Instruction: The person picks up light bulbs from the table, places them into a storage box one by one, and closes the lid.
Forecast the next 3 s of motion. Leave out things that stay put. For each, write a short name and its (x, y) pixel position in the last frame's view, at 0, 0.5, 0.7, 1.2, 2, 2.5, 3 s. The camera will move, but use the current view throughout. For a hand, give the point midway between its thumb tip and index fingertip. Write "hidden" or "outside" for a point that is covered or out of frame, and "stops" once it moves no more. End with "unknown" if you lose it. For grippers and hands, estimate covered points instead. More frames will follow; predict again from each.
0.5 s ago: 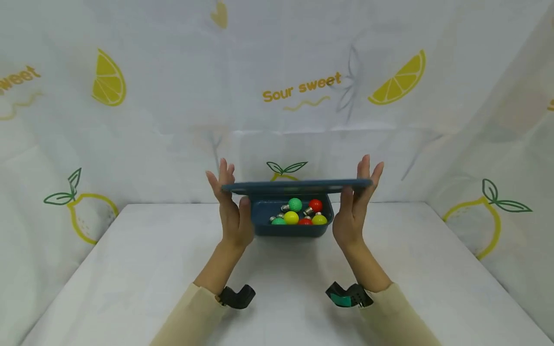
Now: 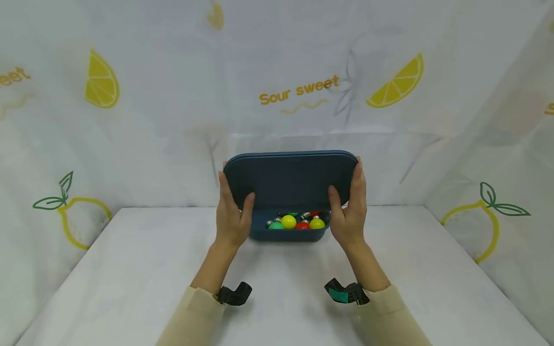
dark blue box lid: (290, 180) (292, 187) (290, 189) (288, 204) (285, 212) stops
left hand: (243, 185) (261, 186) (260, 187) (266, 199) (259, 207) stops
right hand: (350, 175) (339, 181) (332, 184) (324, 195) (322, 206) stops

